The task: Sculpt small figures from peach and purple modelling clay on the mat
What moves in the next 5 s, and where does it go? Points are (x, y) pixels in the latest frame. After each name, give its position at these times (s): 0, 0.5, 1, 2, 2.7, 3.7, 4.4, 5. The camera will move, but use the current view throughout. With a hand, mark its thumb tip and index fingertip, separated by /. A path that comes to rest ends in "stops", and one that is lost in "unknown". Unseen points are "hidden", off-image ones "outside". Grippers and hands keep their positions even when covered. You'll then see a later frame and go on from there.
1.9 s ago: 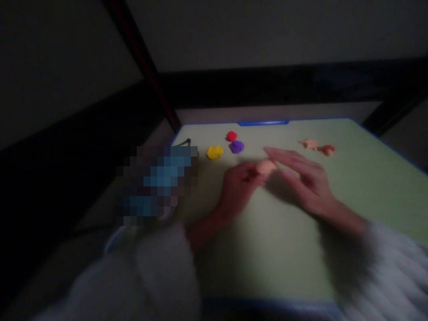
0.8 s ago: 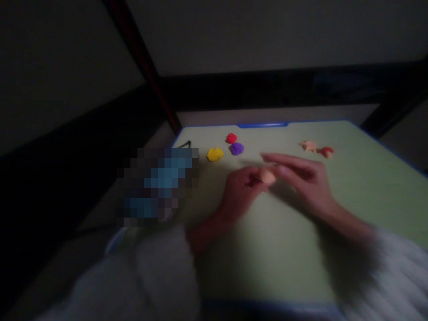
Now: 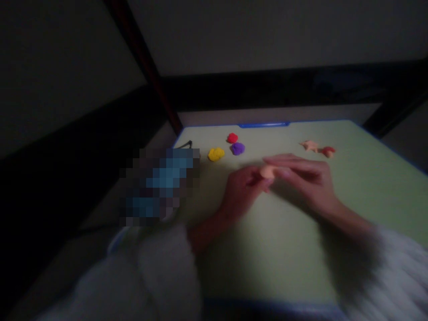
left hand: (272, 180)/(270, 178) (270, 179)/(270, 177) (267, 174)/(270, 182) (262, 170)/(268, 175) (263, 172)/(268, 173) (264, 168)/(257, 171) (266, 173)/(251, 164) (269, 176)/(250, 163)
right hand: (277, 172)/(269, 165) (276, 174)/(266, 165) (276, 167)/(262, 163) (271, 175)/(263, 164) (268, 175)/(262, 164) (279, 162)/(264, 162) (284, 156)/(272, 157) (274, 167)/(267, 156)

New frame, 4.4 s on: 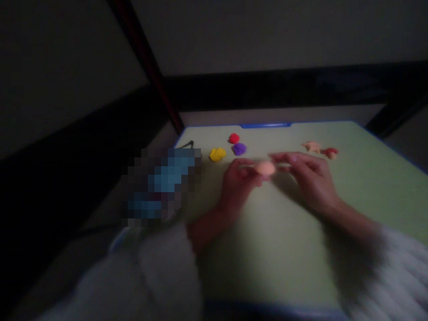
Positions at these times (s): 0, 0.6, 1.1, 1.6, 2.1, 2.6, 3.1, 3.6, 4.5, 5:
peach clay mushroom figure: (265, 169) (267, 171) (270, 172) (270, 171) (267, 167) (268, 167) (272, 167) (266, 165) (296, 153) (360, 139)
left hand: (268, 174)/(253, 164) (272, 177)/(253, 164) (275, 180)/(256, 167) (274, 180)/(256, 168) (269, 176)/(255, 162) (270, 175)/(259, 161) (274, 176)/(263, 158) (269, 174)/(253, 154) (273, 181)/(256, 155) (269, 180)/(258, 162)
right hand: (286, 157)/(275, 158) (277, 169)/(270, 157) (272, 179)/(266, 164) (273, 180)/(268, 163) (274, 173)/(275, 171) (266, 185)/(263, 179) (265, 185)/(264, 179) (267, 182)/(270, 173) (290, 158)/(291, 159) (351, 143)/(356, 146)

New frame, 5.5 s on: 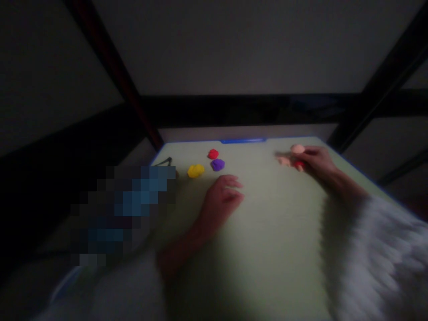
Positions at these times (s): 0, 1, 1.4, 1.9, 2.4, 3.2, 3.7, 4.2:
peach clay mushroom figure: (298, 149) (288, 151) (287, 152) (280, 153) stops
large purple clay lump: (218, 165) (218, 165) (218, 165) (218, 165) (218, 165) (218, 165) (218, 165) (226, 183)
left hand: (244, 198)/(238, 182) (241, 200)/(238, 187) (241, 200)/(239, 189) (241, 200)/(238, 191) (241, 200)/(239, 191) (245, 199)/(244, 200) (228, 188)/(227, 181) unknown
right hand: (294, 155)/(295, 157) (287, 155)/(291, 158) (288, 156)/(291, 159) (287, 155)/(287, 156) (287, 153)/(289, 156) (301, 155)/(306, 172) (222, 172)/(219, 157) (222, 190)/(224, 168)

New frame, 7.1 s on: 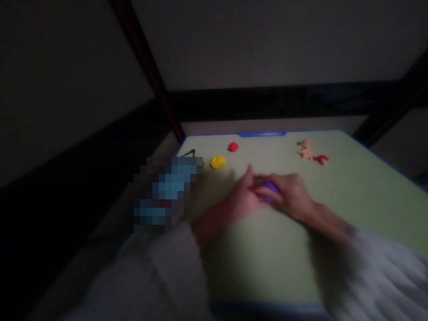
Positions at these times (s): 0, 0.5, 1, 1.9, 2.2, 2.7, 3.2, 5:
large purple clay lump: (270, 189) (259, 183) (253, 177) (274, 171) (277, 172) (263, 179) (262, 179) (264, 170)
left hand: (252, 165)/(268, 178) (265, 171)/(268, 173) (259, 172)/(262, 174) (270, 185)/(266, 156) (257, 167)/(260, 163) (263, 170)/(268, 172) (266, 179)/(265, 179) (263, 171)/(266, 172)
right hand: (258, 192)/(253, 188) (247, 207)/(248, 177) (267, 168)/(266, 160) (274, 162)/(274, 158) (269, 169)/(275, 153) (260, 195)/(256, 155) (263, 196)/(261, 153) (260, 183)/(259, 161)

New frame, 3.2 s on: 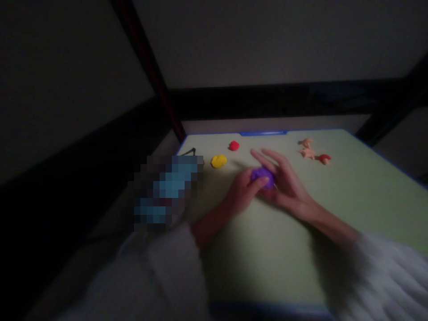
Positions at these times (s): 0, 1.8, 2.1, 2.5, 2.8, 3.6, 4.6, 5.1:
large purple clay lump: (263, 178) (265, 170) (265, 177) (267, 180) (272, 179) (270, 165) (258, 168) (259, 169)
left hand: (267, 179)/(266, 178) (264, 170)/(267, 171) (265, 173)/(259, 182) (264, 172)/(261, 189) (264, 171)/(261, 191) (247, 159)/(250, 177) (249, 163)/(250, 178) (251, 164)/(254, 175)
right hand: (264, 196)/(262, 152) (261, 182)/(260, 160) (258, 192)/(265, 172) (270, 174)/(281, 187) (279, 162)/(286, 186) (308, 140)/(305, 154) (269, 166)/(270, 166) (268, 167)/(268, 160)

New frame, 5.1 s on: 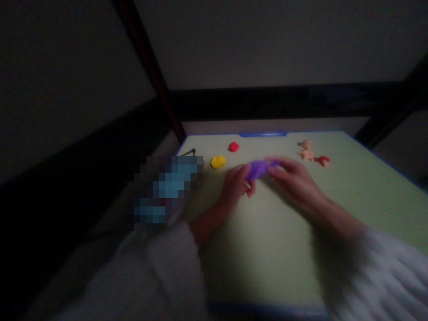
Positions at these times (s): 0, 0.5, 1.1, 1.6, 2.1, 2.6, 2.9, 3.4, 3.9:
large purple clay lump: (258, 169) (254, 176) (249, 180) (251, 182) (251, 180) (259, 187) (257, 191) (248, 176) (245, 171)
small purple clay piece: hidden hidden (270, 165) (271, 168) (269, 166) (269, 175) (270, 182) (284, 160) (277, 162)
left hand: (250, 165)/(253, 176) (267, 176)/(258, 177) (260, 169)/(261, 177) (263, 171)/(261, 186) (246, 162)/(259, 174) (263, 171)/(267, 181) (266, 172)/(270, 177) (248, 160)/(257, 162) (258, 175)/(253, 171)
right hand: (267, 168)/(267, 161) (262, 177)/(261, 168) (269, 172)/(271, 161) (272, 165)/(270, 173) (268, 170)/(267, 164) (259, 186)/(258, 177) (259, 187)/(265, 170) (285, 152)/(285, 153) (273, 164)/(276, 159)

